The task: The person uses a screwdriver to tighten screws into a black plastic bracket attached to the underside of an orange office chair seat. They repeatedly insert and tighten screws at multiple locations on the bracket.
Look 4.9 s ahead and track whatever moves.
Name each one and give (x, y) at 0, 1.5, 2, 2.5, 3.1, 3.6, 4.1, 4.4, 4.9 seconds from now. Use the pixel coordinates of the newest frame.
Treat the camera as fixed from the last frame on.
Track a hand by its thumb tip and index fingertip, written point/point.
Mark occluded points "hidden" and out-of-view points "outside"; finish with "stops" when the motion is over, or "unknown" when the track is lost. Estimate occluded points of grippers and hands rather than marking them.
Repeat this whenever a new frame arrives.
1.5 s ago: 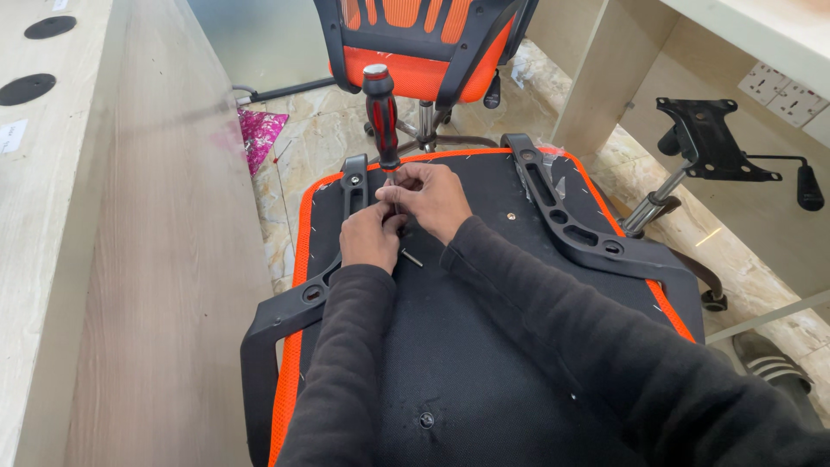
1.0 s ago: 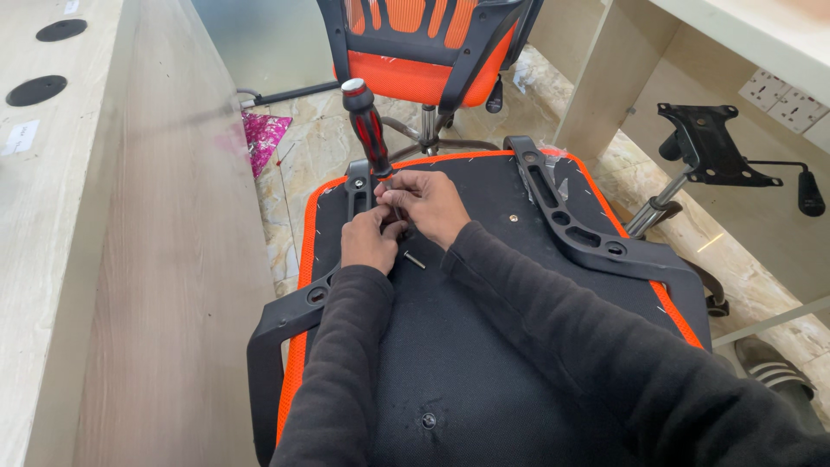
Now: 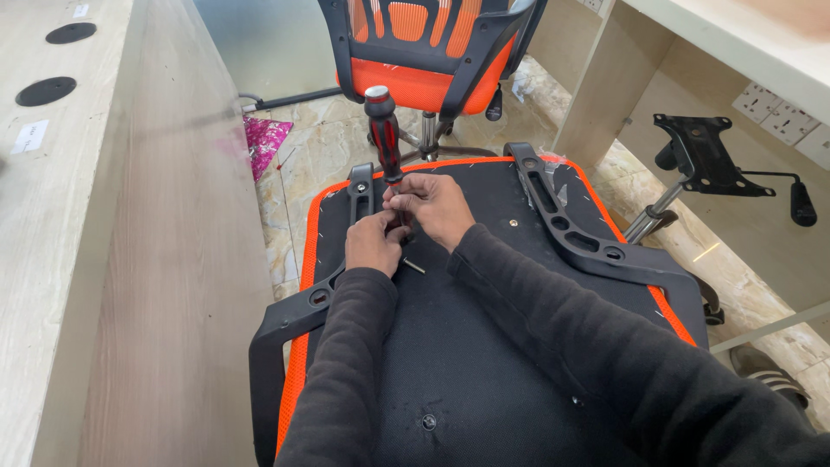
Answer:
right hand: (396, 198)/(388, 195) (392, 197)/(384, 193) (394, 203)/(401, 197) (391, 201)/(389, 200) (397, 202)/(393, 199) (398, 203)/(398, 198) (399, 208)/(404, 201) (398, 208)/(410, 205) (396, 208)/(397, 204)

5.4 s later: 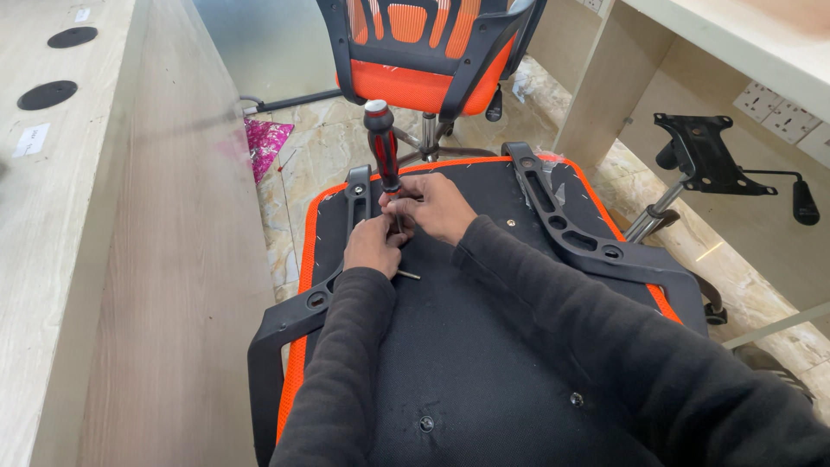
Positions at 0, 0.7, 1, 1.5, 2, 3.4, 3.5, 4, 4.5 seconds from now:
red and black screwdriver: (386, 163) (389, 160) (386, 164) (381, 172) (377, 166) (463, 182) (489, 196) (493, 228) (472, 253)
left hand: (403, 236)/(401, 228) (402, 237)/(405, 225) (406, 235)/(402, 227) (403, 236)/(405, 226) (401, 236)/(399, 225) (422, 317)/(442, 289) (422, 320)/(442, 295) (434, 306)/(441, 303) (457, 336)/(462, 317)
right hand: (390, 207)/(387, 202) (389, 203)/(387, 200) (392, 208)/(403, 206) (387, 194)/(370, 183) (379, 193)/(370, 179) (465, 195)/(447, 196) (492, 202)/(470, 207) (499, 231)/(478, 237) (476, 264)/(463, 271)

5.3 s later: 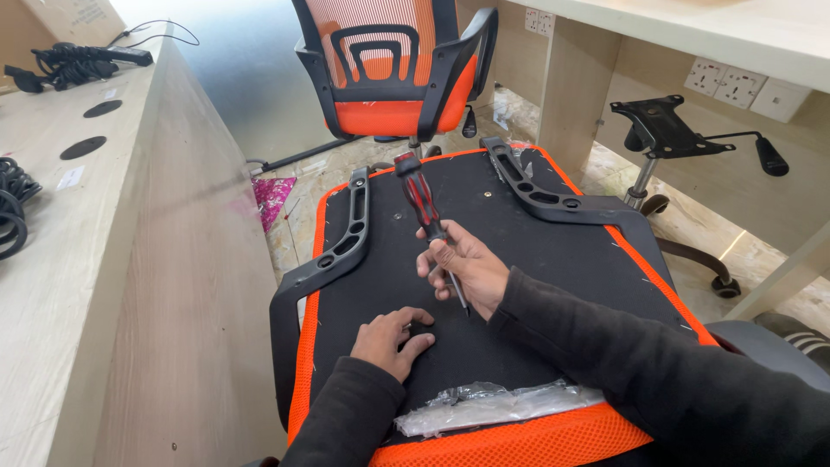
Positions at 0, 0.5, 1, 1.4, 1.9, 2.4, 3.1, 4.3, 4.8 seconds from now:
red and black screwdriver: (429, 221) (404, 255) (404, 266) (402, 270) (398, 275) (396, 276) (381, 278) stops
left hand: (433, 339)/(427, 322) (415, 345)/(411, 342) (419, 344)/(409, 340) (414, 339)/(406, 328) (409, 350)/(409, 343) (421, 348)/(416, 341) (424, 348)/(417, 345) stops
right hand: (438, 241)/(422, 239) (410, 288)/(401, 274) (403, 302)/(394, 286) (401, 308)/(392, 290) (395, 311)/(387, 293) (395, 310)/(384, 293) (390, 293)/(375, 290) (399, 280)/(376, 305) (387, 306)/(379, 301)

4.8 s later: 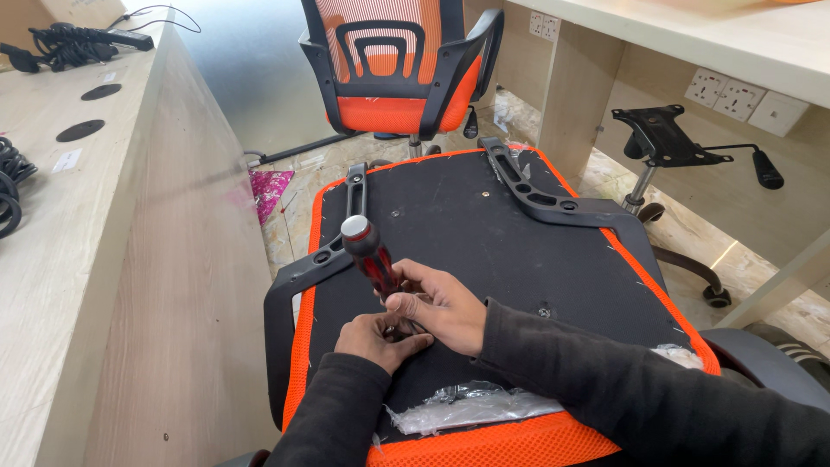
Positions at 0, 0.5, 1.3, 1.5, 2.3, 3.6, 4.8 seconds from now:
red and black screwdriver: (381, 278) (377, 265) (398, 255) (393, 259) (386, 269) (393, 262) (407, 258)
left hand: (426, 341)/(410, 343) (422, 330)/(408, 332) (387, 311)/(396, 312) (410, 327)/(407, 316) (424, 344)/(419, 330) (427, 346)/(411, 332) (426, 338)/(431, 317)
right hand: (389, 301)/(382, 295) (387, 316)/(376, 282) (398, 309)/(400, 302) (402, 310)/(399, 298) (403, 311)/(393, 310) (402, 311)/(398, 299) (413, 301)/(401, 289)

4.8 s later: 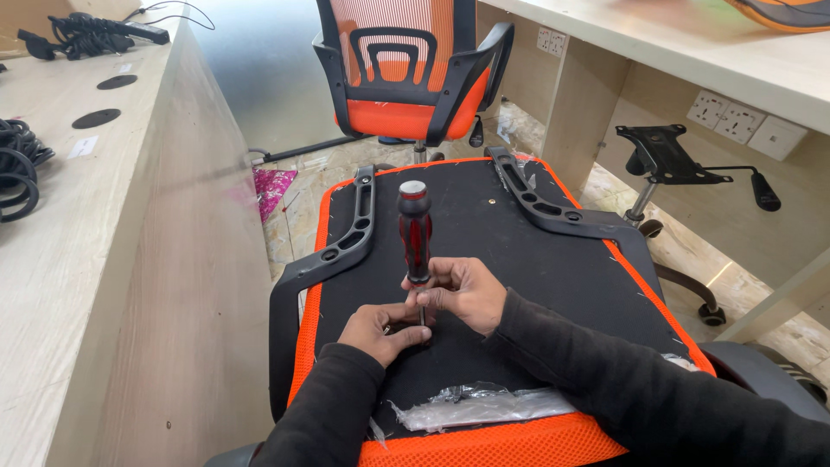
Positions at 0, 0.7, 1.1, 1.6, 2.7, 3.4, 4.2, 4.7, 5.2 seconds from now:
left hand: (431, 334)/(436, 315) (426, 335)/(422, 322) (429, 332)/(427, 323) (426, 333)/(427, 321) (425, 338)/(425, 323) (423, 330)/(430, 318) (426, 336)/(425, 328) (426, 338)/(430, 331) (426, 338)/(424, 324)

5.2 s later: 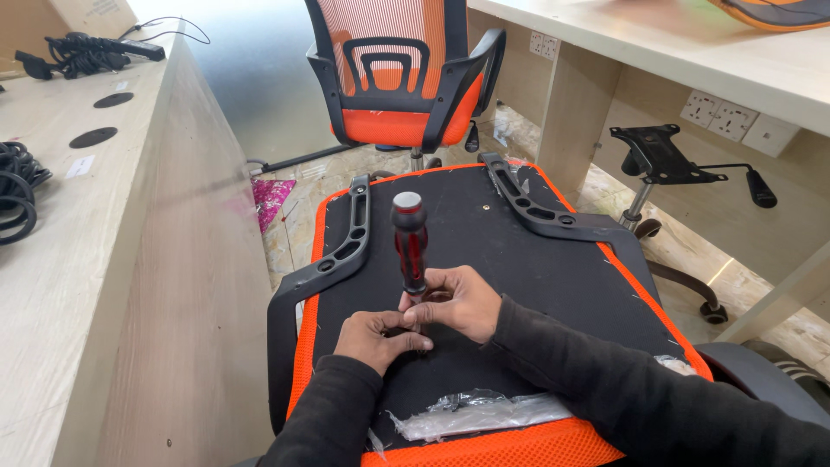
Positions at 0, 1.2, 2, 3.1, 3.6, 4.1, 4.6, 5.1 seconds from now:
red and black screwdriver: (412, 266) (411, 258) (400, 255) (398, 268) (402, 260) (413, 236) (411, 308) (427, 313)
left hand: (423, 346)/(421, 332) (421, 338)/(427, 321) (421, 340)/(419, 330) (424, 343)/(422, 332) (424, 355)/(426, 336) (427, 351)/(417, 339) (419, 348)/(412, 330) (402, 334)/(391, 327)
right hand: (413, 316)/(407, 307) (414, 303)/(405, 299) (409, 306)/(402, 304) (407, 315)/(402, 313) (414, 310)/(407, 309) (427, 286)/(415, 286) (440, 304)/(423, 302) (414, 367)/(412, 334)

